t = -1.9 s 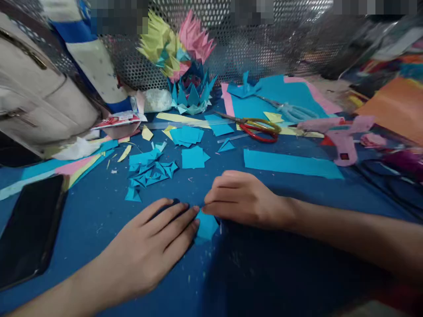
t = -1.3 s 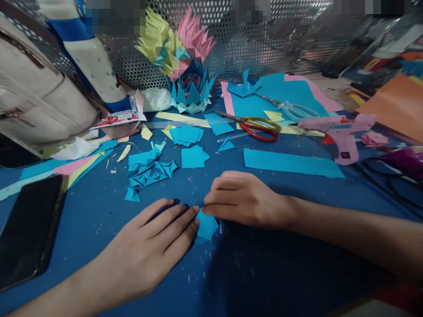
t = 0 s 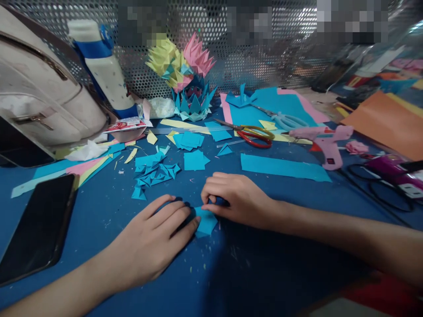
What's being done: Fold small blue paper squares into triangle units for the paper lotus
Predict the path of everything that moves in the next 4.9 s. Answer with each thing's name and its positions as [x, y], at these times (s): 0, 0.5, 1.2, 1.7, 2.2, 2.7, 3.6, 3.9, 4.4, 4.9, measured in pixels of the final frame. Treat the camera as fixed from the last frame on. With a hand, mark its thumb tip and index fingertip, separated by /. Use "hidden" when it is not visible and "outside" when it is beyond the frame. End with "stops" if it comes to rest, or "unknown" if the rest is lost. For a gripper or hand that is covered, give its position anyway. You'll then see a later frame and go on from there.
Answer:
small folded blue paper square: [206, 221] [206, 222] [207, 221] [208, 219] [210, 219] [213, 216] [213, 216] [209, 218] stops
left hand: [185, 236]/[200, 221] [182, 238]/[199, 223] [182, 234]/[202, 219] [186, 242]/[203, 220] [183, 242]/[207, 221] [185, 244]/[208, 225] [179, 244]/[210, 228] [185, 242]/[212, 226] [197, 251]/[218, 230] [204, 253]/[222, 227]
right hand: [202, 206]/[208, 205] [205, 204]/[207, 208] [205, 211]/[206, 212] [213, 212]/[225, 212] [211, 214]/[228, 206] [211, 200]/[217, 202] [209, 201]/[215, 200] [213, 220]/[220, 221] [216, 221]/[218, 218] [212, 213]/[216, 213]

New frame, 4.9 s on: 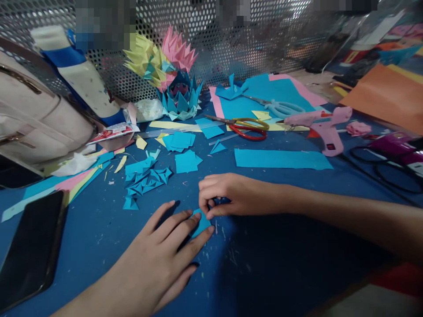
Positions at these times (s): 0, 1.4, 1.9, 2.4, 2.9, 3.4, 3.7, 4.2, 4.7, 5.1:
left hand: [199, 261]/[217, 231] [197, 262]/[216, 230] [210, 269]/[215, 221] [212, 271]/[215, 223] [200, 273]/[213, 237] [202, 277]/[212, 237] [199, 272]/[211, 235] [199, 271]/[211, 232] stops
right hand: [206, 216]/[210, 216] [208, 215]/[209, 217] [207, 203]/[205, 206] [205, 212]/[202, 211] [212, 220]/[203, 219] [211, 217]/[207, 216] [216, 217]/[210, 215] [203, 210]/[204, 211] [203, 221]/[201, 212] [206, 221]/[207, 216]

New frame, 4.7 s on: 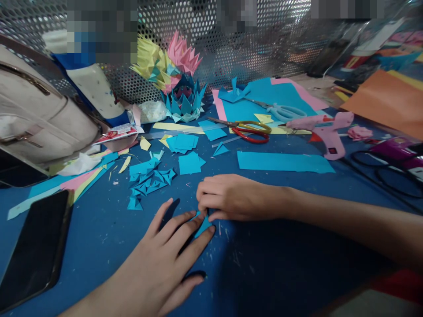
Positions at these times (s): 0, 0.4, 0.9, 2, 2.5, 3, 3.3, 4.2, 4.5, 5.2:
small folded blue paper square: [204, 225] [203, 224] [205, 223] [205, 232] [206, 234] [207, 232] [208, 230] [205, 229] [205, 231] [200, 227]
left hand: [205, 274]/[216, 231] [207, 273]/[215, 231] [205, 271]/[215, 231] [201, 219]/[199, 215] [201, 216]/[200, 217] [201, 216]/[201, 217] [206, 233]/[205, 220] [205, 244]/[204, 220] [202, 249]/[202, 221] [194, 249]/[201, 233]
right hand: [207, 222]/[204, 214] [210, 223]/[210, 217] [216, 220]/[211, 213] [208, 228]/[211, 225] [213, 228]/[213, 222] [214, 228]/[216, 224] [214, 228]/[212, 224] [212, 219]/[204, 214] [211, 222]/[200, 216] [208, 209]/[203, 212]

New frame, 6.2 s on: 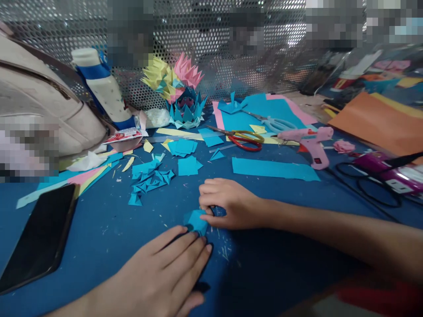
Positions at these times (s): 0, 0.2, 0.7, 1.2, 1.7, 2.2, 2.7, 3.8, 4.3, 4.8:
left hand: [208, 291]/[212, 253] [209, 287]/[209, 245] [208, 281]/[205, 239] [199, 287]/[204, 237] [199, 285]/[204, 237] [203, 282]/[207, 235] [202, 269]/[206, 230] [198, 260]/[202, 229] [196, 255]/[202, 228] [197, 256]/[201, 229]
right hand: [200, 216]/[212, 215] [201, 215]/[207, 212] [201, 209]/[204, 210] [202, 213]/[208, 211] [202, 213]/[205, 212] [211, 214]/[214, 214] [199, 215]/[203, 209] [207, 214]/[204, 214] [206, 215]/[206, 213] [204, 208]/[201, 209]

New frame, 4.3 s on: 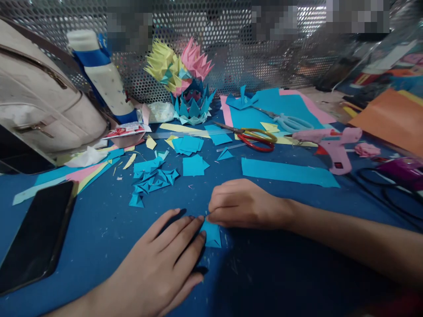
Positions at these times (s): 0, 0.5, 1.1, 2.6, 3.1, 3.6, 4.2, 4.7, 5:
left hand: [203, 269]/[208, 237] [203, 270]/[208, 238] [200, 263]/[209, 238] [201, 268]/[208, 234] [201, 275]/[209, 237] [199, 251]/[204, 240] [199, 231]/[187, 223] [192, 218]/[191, 223] [193, 217]/[194, 221]
right hand: [213, 223]/[214, 220] [212, 215]/[208, 215] [217, 221]/[210, 220] [207, 221]/[210, 222] [222, 229]/[237, 226] [211, 216]/[216, 222] [212, 224]/[214, 226] [213, 233]/[206, 230] [213, 231]/[204, 227]

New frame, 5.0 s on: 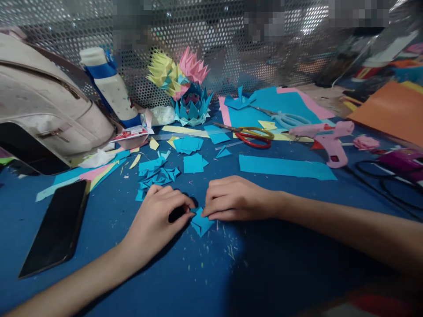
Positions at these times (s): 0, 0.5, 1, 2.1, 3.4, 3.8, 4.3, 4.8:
left hand: [193, 208]/[194, 212] [195, 209]/[201, 210] [193, 206]/[197, 209] [191, 208]/[196, 210] [193, 206]/[193, 210] [197, 206]/[195, 214] [192, 222]/[198, 217] [195, 220]/[196, 217]
right hand: [210, 220]/[203, 218] [211, 215]/[204, 216] [209, 213]/[202, 213] [208, 214]/[204, 209] [201, 216]/[203, 209] [207, 222]/[211, 216] [210, 219]/[203, 211] [203, 215]/[204, 210]

